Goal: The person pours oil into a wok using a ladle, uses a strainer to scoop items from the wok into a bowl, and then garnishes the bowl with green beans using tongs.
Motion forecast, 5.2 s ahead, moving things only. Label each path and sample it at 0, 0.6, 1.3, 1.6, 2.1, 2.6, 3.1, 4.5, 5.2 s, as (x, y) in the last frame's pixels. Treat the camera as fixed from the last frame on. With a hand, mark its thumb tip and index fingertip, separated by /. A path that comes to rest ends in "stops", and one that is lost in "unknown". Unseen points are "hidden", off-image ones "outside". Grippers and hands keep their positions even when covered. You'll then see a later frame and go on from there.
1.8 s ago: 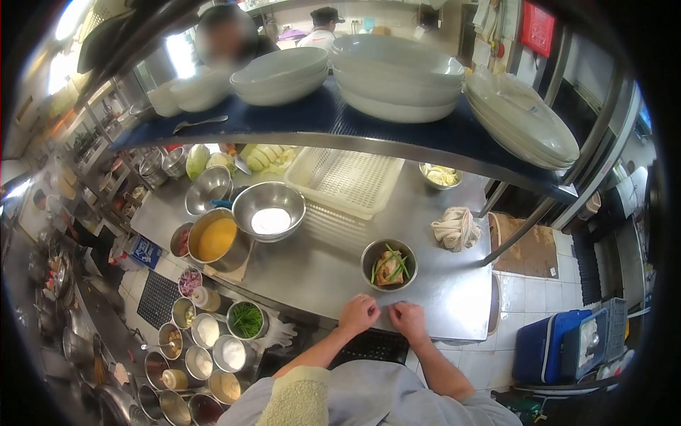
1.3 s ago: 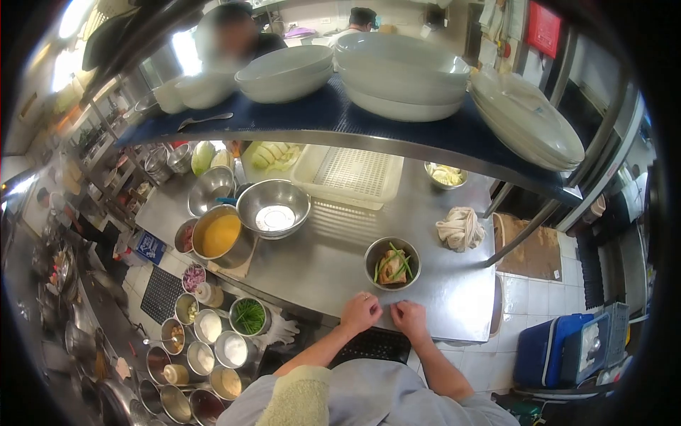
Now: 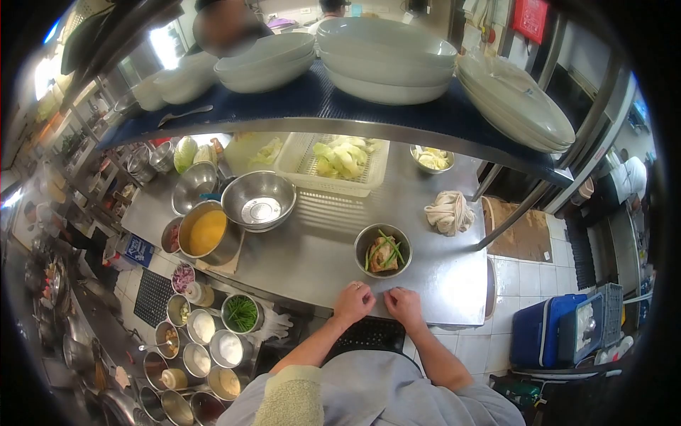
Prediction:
left hand: (373, 297)/(367, 297) (372, 296)/(367, 297) (373, 296)/(367, 297) (373, 296)/(368, 297) (373, 296)/(367, 296) (372, 296)/(367, 296) (372, 296)/(367, 297) (370, 297)/(365, 297) (331, 377)/(330, 376)
right hand: (387, 294)/(394, 300) (387, 294)/(394, 300) (388, 294)/(395, 299) (388, 294)/(395, 300) (389, 293)/(395, 299) (388, 293)/(395, 300) (388, 293)/(396, 300) (388, 292)/(395, 298) (354, 340)/(362, 336)

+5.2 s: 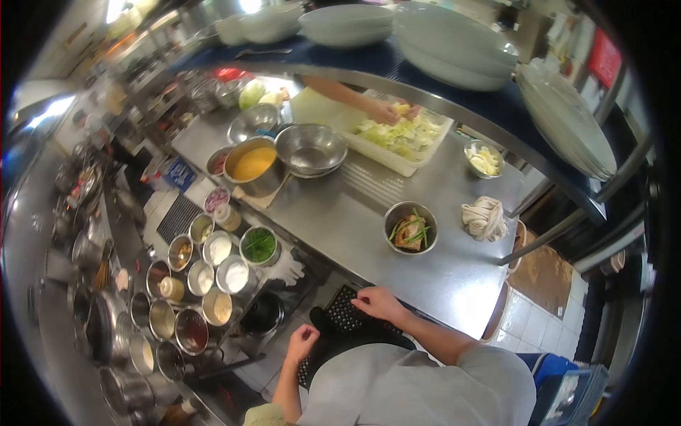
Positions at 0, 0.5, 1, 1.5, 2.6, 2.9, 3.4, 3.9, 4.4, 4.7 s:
small steel bowl of meat and green beans: (410, 229) (410, 229) (410, 229) (410, 229) (412, 226) (357, 257) outside outside outside outside
left hand: (318, 334)/(318, 334) (287, 389)/(287, 391) (235, 379)/(232, 375) (230, 377)/(225, 375) (304, 376)/(304, 376) (297, 374)/(300, 373) outside outside outside outside
right hand: (355, 303)/(364, 302) (329, 333)/(334, 327) (332, 351)/(338, 348) (358, 365)/(364, 361) (420, 236)/(421, 236) (382, 262)/(382, 261) (247, 403)/(251, 403) outside outside outside

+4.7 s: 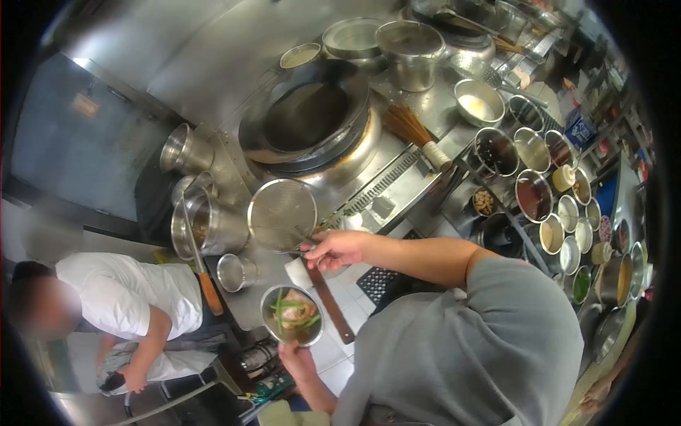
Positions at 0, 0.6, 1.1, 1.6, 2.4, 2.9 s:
small steel bowl of meat and green beans: (292, 315) (337, 195) (360, 188) (360, 188) (475, 176) (496, 197)
metal tongs: (305, 241) (412, 158) (389, 168) (388, 169) (509, 174) (537, 202)
left hand: (294, 342)/(287, 325) (339, 232)/(333, 220) (356, 224)/(352, 212) (348, 222)/(348, 210) (448, 201)/(449, 190) (465, 208)/(468, 200)
right hand: (299, 251)/(304, 252) (437, 169)/(432, 152) (425, 146)/(404, 140) (432, 151)/(400, 140) (534, 190)/(533, 176) (560, 224)/(558, 200)

